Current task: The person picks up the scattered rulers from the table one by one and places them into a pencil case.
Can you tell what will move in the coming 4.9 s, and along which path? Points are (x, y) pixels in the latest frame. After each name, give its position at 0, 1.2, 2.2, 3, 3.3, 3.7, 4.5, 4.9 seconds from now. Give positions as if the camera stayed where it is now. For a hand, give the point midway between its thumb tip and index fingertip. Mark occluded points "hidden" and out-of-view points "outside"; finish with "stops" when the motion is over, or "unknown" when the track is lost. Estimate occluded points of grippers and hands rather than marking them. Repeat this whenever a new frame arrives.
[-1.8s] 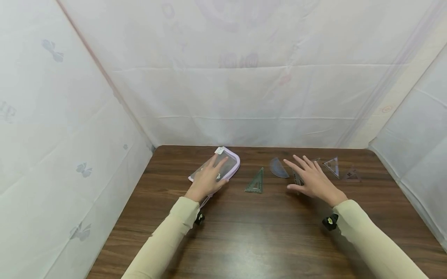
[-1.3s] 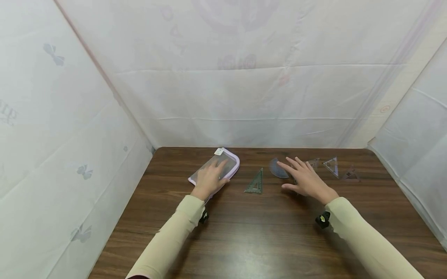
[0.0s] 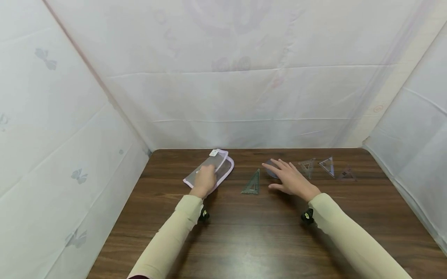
green triangle ruler: (253, 185) (253, 185) (251, 187) (253, 186) (253, 186) (250, 186) (256, 179) (262, 173)
right hand: (261, 176) (247, 178) (246, 184) (250, 183) (250, 184) (250, 184) (256, 178) (258, 172)

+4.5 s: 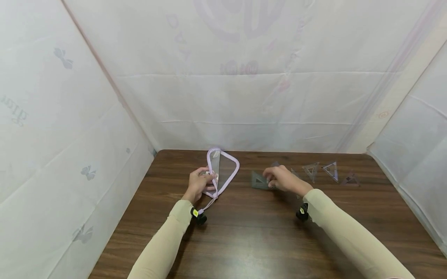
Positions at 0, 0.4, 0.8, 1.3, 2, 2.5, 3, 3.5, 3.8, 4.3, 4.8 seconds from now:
green triangle ruler: (260, 181) (266, 175) (269, 171) (270, 168) (265, 167) (257, 164) (249, 162) (244, 162) (238, 163) (229, 166) (226, 168)
right hand: (261, 181) (262, 174) (267, 171) (268, 169) (263, 168) (254, 164) (246, 163) (239, 162) (234, 162) (226, 164) (221, 166)

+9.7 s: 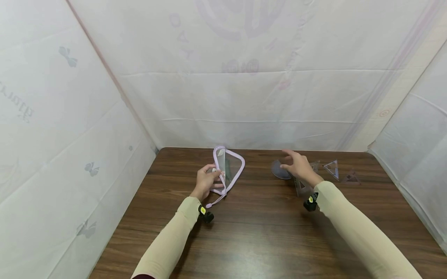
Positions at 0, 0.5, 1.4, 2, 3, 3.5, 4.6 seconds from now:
right hand: (277, 158) (284, 160) (272, 166) (269, 169) (272, 167) (274, 166) (274, 159)

